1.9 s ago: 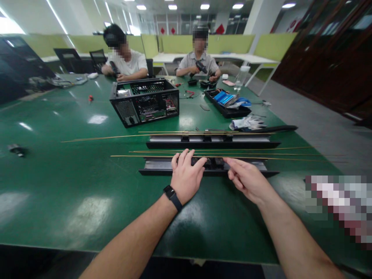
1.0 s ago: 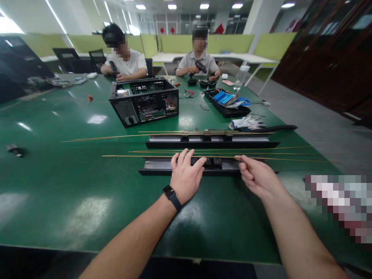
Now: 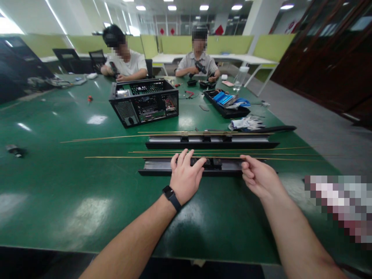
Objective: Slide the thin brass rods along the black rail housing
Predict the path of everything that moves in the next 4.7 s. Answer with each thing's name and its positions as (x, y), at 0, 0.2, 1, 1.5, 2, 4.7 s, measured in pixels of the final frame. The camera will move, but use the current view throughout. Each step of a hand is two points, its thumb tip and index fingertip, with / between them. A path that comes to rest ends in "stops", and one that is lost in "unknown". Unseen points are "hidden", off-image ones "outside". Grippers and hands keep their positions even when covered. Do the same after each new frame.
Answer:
thin brass rod: (205, 158) (202, 158) (193, 157) (190, 158) (188, 157) (182, 157)

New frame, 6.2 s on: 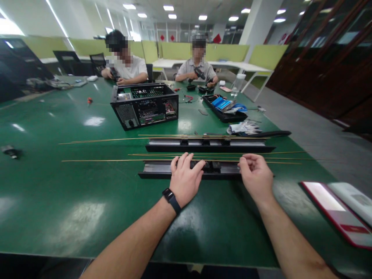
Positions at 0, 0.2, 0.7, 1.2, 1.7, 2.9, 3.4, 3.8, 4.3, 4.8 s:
thin brass rod: hidden hidden (184, 161) (180, 161) (177, 161) (176, 161) stops

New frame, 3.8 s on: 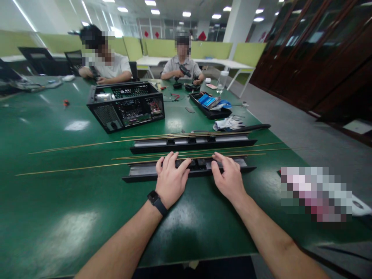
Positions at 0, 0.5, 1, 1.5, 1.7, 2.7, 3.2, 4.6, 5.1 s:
right hand: (213, 163)/(213, 154) (212, 164)/(211, 155) (218, 161)/(215, 155) (221, 159)/(220, 155) (217, 161)/(216, 155) (215, 162)/(214, 155) (225, 158)/(222, 155) (224, 159)/(222, 155) (231, 158)/(229, 154)

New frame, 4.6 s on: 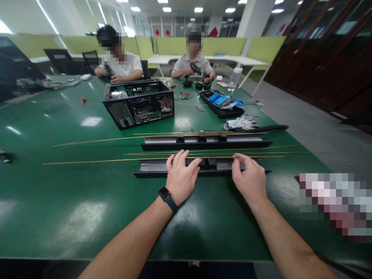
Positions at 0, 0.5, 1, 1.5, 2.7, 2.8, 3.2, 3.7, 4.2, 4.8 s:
right hand: (236, 161)/(234, 156) (244, 160)/(242, 155) (233, 163)/(231, 156) (227, 165)/(225, 156) (235, 161)/(233, 154) (235, 161)/(234, 155) (238, 157)/(235, 154) (234, 157)/(226, 159) (234, 157)/(224, 155) (234, 157)/(229, 161)

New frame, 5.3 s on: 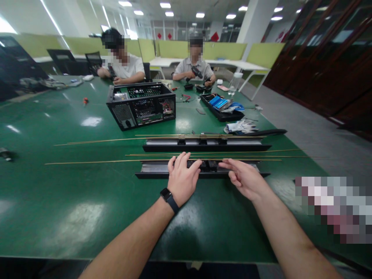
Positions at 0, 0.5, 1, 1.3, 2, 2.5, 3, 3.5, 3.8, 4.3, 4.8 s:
thin brass rod: (172, 160) (172, 160) (179, 160) (172, 159) (172, 158) (170, 158) (163, 159) (155, 160) (153, 160) stops
right hand: (227, 159)/(225, 161) (226, 157)/(225, 160) (232, 158)/(231, 161) (236, 158)/(235, 159) (235, 159)/(235, 159) (232, 159)/(230, 159) stops

